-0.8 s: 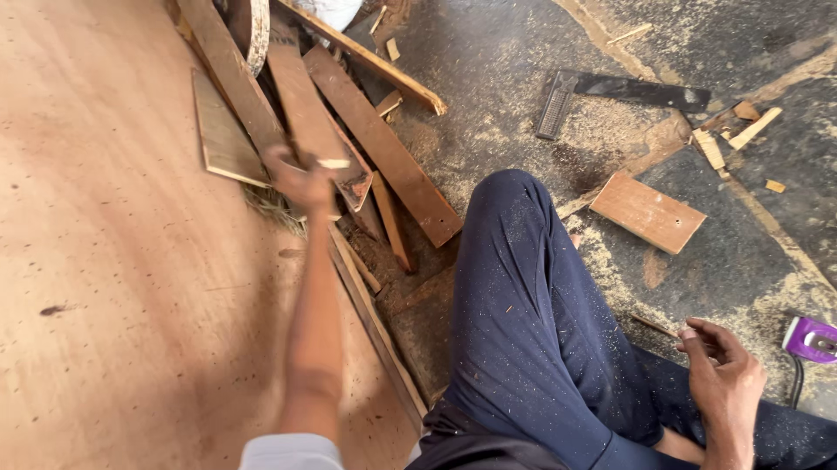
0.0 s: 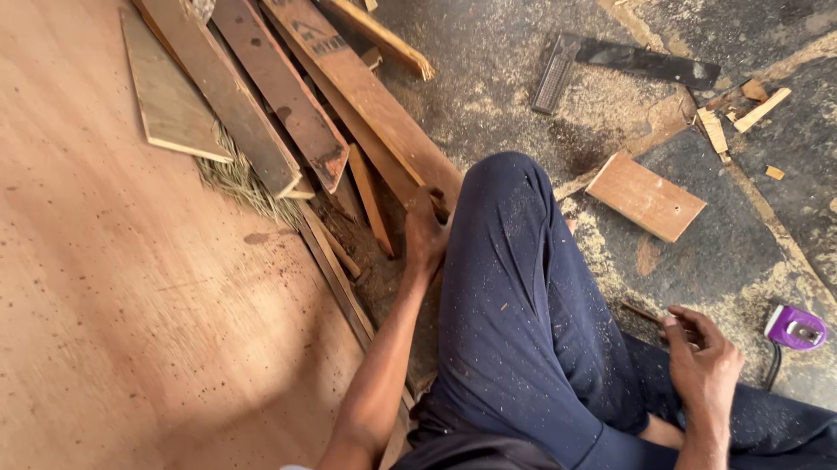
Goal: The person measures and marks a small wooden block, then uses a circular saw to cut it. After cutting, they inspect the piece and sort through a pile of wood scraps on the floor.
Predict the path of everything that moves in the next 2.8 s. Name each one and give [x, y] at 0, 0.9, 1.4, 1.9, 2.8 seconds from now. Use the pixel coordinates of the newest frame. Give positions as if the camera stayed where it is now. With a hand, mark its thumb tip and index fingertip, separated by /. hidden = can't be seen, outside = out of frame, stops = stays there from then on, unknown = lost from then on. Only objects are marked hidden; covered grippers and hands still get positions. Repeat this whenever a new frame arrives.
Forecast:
brown plank with black printed logo: [370, 104] [373, 85] stops
tapered olive plywood offcut: [170, 102] [170, 102] [170, 102] [160, 82] [154, 130]
thin dark pencil: [646, 316] [653, 313] [647, 309] [656, 306] [656, 296]
left hand: [464, 204]/[443, 196] [425, 181]/[423, 178] [352, 166]/[331, 159] [194, 124]/[193, 111] [193, 151]/[189, 139]
right hand: [671, 322]/[673, 314] [677, 318]/[680, 310] [673, 315]/[674, 310] [682, 314]/[685, 307] [676, 301]/[678, 295]

